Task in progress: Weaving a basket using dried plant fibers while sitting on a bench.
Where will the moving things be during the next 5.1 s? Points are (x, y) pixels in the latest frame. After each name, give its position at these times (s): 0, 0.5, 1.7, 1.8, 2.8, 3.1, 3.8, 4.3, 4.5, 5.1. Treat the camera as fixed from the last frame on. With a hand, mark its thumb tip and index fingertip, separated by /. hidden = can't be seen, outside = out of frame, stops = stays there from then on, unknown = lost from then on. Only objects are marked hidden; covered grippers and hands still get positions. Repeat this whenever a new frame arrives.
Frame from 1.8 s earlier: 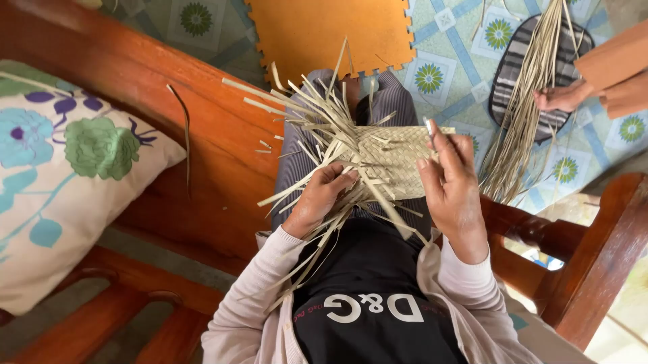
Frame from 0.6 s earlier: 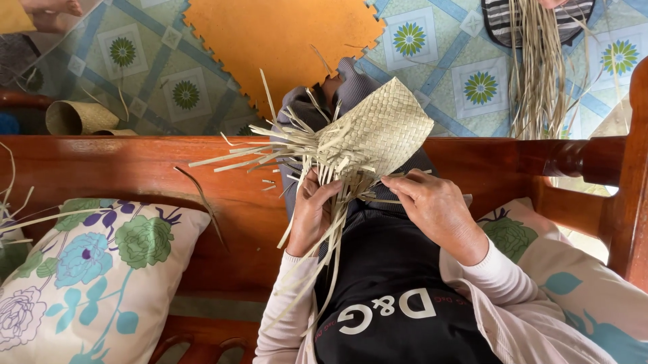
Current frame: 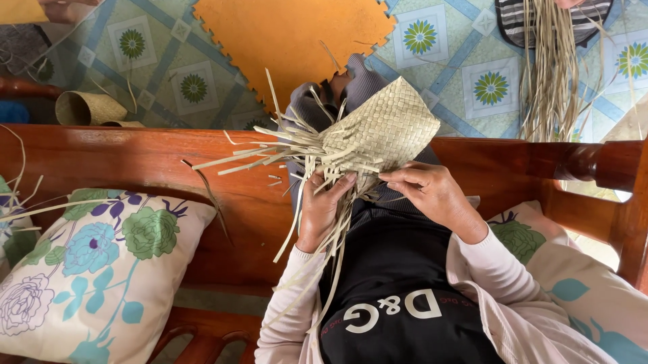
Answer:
partly woven straw basket: (377, 133) (381, 134) (373, 137) (372, 136) (377, 141) (384, 165) (355, 185) (379, 165) (379, 167) (371, 169)
long curved dried fiber strip: (210, 194) (210, 194) (210, 194) (210, 194) (210, 194) (210, 194) (210, 194) (210, 194) (196, 179) (162, 163)
left hand: (355, 176)/(344, 166) (365, 183)/(353, 165) (349, 178)/(349, 170) (348, 177)/(347, 170) (351, 182)/(355, 196) (354, 192)/(358, 202) (284, 256)/(290, 236) outside (167, 204)/(164, 196) (151, 192)/(150, 192)
right hand: (389, 186)/(379, 179) (389, 187)/(382, 183) (386, 185)/(379, 180) (385, 184)/(379, 178) (382, 189)/(392, 165) (386, 213)/(388, 185) (378, 206)/(381, 189) (391, 199)/(387, 173) (395, 199)/(391, 176) (385, 208)/(394, 199)

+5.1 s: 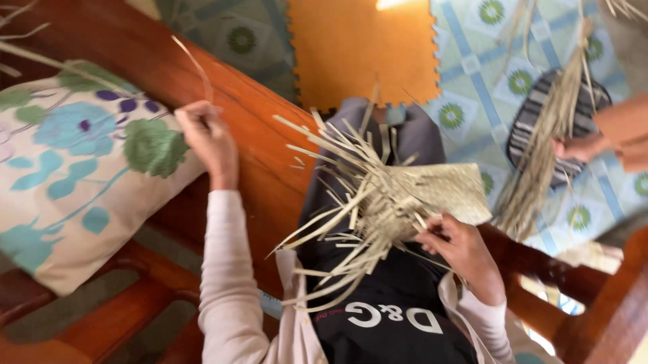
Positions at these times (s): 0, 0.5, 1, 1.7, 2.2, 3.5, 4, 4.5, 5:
partly woven straw basket: (420, 197) (438, 200) (443, 193) (445, 197) (436, 201) (449, 196) (448, 195) (448, 191) (441, 194)
long curved dried fiber strip: (208, 89) (414, 219) (420, 224) (417, 228) (328, 127) (299, 186) (297, 184) (292, 235) (282, 268)
left hand: (204, 110)/(208, 110) (442, 218)/(438, 226) (429, 227)/(426, 233) (430, 232)/(422, 234) (408, 171)/(397, 169) (448, 222)/(438, 221) (409, 187)/(411, 185) (421, 214)/(433, 210) (390, 209)/(388, 213)
right hand: (418, 236)/(427, 232) (426, 245)/(426, 234) (459, 226)/(456, 224) (453, 225)/(451, 228) (417, 235)/(427, 224) (434, 226)/(436, 222) (407, 246)/(423, 229) (412, 235)/(421, 222) (409, 236)/(421, 227)

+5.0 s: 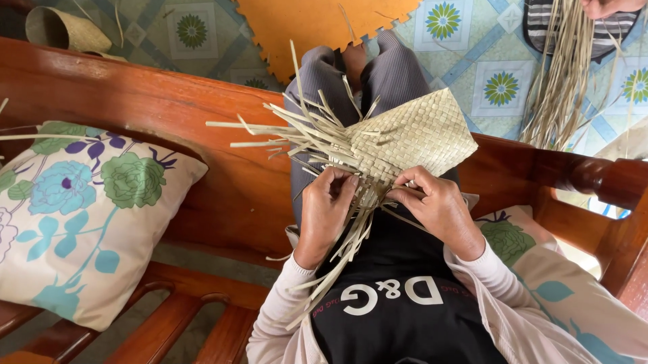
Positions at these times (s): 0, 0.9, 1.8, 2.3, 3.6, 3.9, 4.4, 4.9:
partly woven straw basket: (408, 142) (407, 141) (402, 139) (403, 138) (414, 135) (411, 134) (411, 133) (391, 186)
long curved dried fiber strip: (283, 257) (301, 275) (254, 151) (251, 182) (269, 172) (277, 156) (282, 140) (389, 104)
left hand: (354, 178)/(354, 182) (360, 175)/(352, 175) (385, 174)/(368, 154) (359, 158)/(362, 154) (386, 164)/(374, 161) (391, 167)/(378, 179) (384, 167)/(378, 175) (376, 186)/(370, 175)
right hand: (387, 197)/(397, 184) (393, 195)/(398, 185) (389, 185)/(395, 177) (389, 187)/(395, 179) (417, 193)/(403, 181) (423, 193)/(397, 172) (420, 190)/(416, 179) (363, 177)/(362, 170)

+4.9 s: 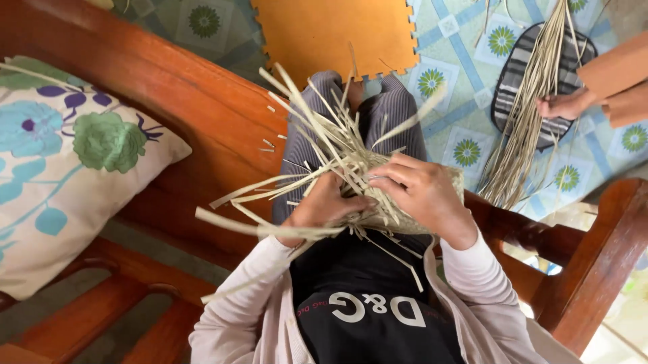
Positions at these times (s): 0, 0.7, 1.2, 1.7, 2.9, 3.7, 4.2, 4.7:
partly woven straw basket: (390, 197) (376, 192) (376, 189) (386, 186) (388, 181) (397, 177) (395, 179) (375, 178)
long curved dried fiber strip: (405, 124) (388, 113) hidden hidden hidden hidden hidden hidden
left hand: (375, 195)/(368, 185) (353, 184)/(354, 168) (350, 183)/(364, 178) (361, 187)/(359, 196) (353, 185)/(351, 190) (360, 192)/(355, 174) (353, 199)/(358, 197) (349, 164)/(357, 160)
right hand: (369, 183)/(369, 176) (358, 168)/(370, 169) (376, 173)/(382, 170) (355, 184)/(357, 176) (376, 223)/(377, 221) (362, 204)/(356, 204) (365, 184)/(357, 176) (374, 173)/(375, 162)

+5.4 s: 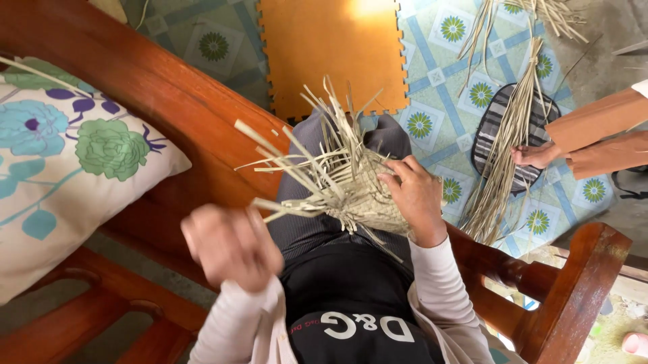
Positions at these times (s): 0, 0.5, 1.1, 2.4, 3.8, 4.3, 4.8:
left hand: (253, 207)/(258, 219) (351, 189)/(342, 185) (335, 205)/(330, 208) (340, 205)/(344, 198) (345, 212)/(344, 203) (350, 210)/(347, 196) (350, 208)/(346, 198)
right hand: (377, 178)/(385, 167) (374, 193)/(380, 180) (382, 174)/(387, 167) (413, 186)/(411, 177) (398, 198)/(394, 193) (362, 202)/(364, 205) (369, 204)/(367, 201)

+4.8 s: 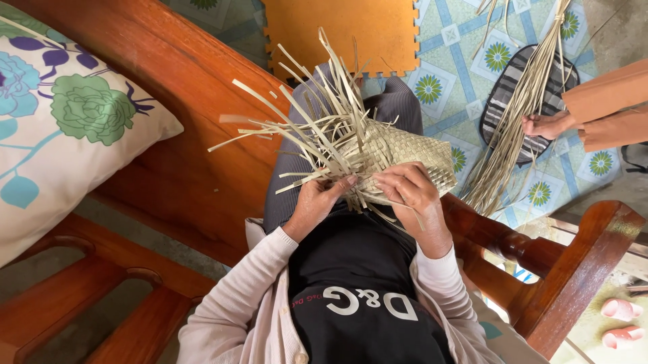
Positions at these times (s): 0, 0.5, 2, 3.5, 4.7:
partly woven straw basket: (393, 160) (394, 159) (225, 117) (255, 92) (255, 92)
short dried fiber scrap: hidden hidden hidden (378, 93) (358, 54)
left hand: (355, 182)/(351, 170) (355, 172)/(358, 161) (253, 171)/(214, 193) (356, 73)/(353, 68) (343, 84)/(343, 83)
right hand: (377, 179)/(376, 176) (464, 161)/(469, 155) (390, 162)/(417, 139) (377, 102)/(377, 106) (356, 65)/(357, 67)

